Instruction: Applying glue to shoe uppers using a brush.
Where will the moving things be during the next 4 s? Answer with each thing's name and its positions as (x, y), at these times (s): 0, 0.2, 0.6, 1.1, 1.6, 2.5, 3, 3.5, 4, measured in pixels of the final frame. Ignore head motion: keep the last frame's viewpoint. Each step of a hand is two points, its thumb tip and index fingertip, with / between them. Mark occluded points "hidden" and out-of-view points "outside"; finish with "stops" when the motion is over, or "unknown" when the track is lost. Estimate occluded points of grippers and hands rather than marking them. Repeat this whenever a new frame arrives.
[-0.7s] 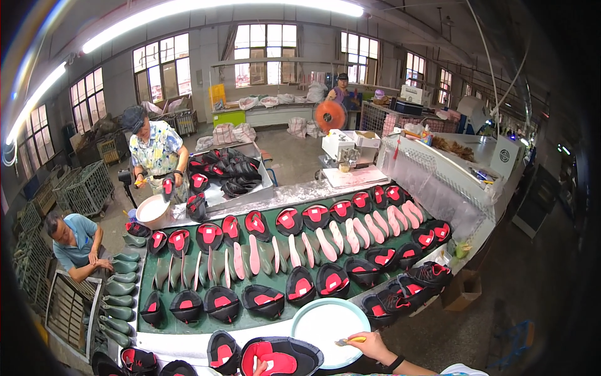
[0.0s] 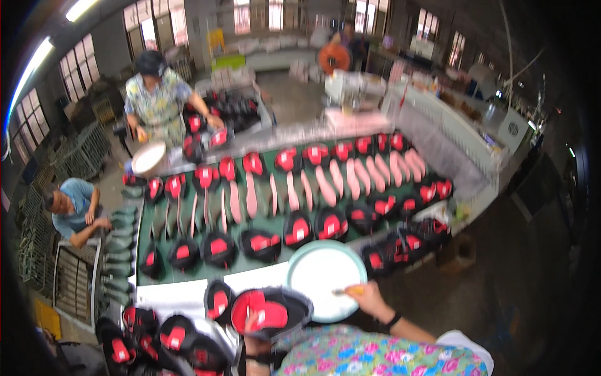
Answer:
black shoe upper with red lining: (270, 313) (264, 314) (272, 330) (322, 328) (341, 322) (328, 314) (319, 313) (293, 299) (276, 301)
yellow-handled glue brush: (349, 291) (353, 285) (349, 285) (347, 282) (348, 274) (351, 279) (337, 271) (349, 268) (335, 286)
left hand: (256, 318)/(260, 309) (255, 319)/(258, 310) (267, 329)/(275, 323) (313, 324)/(321, 321) (339, 316)/(339, 302) (311, 310)/(322, 307) (305, 309)/(306, 298) (277, 308)/(272, 295) (264, 313)/(256, 303)
right hand: (347, 294)/(347, 291) (353, 287)/(353, 283) (349, 287)/(349, 283) (347, 285)/(347, 281) (351, 279)/(346, 272) (351, 280)/(352, 277) (337, 267)/(341, 267) (349, 264)/(353, 264) (338, 283)/(338, 281)

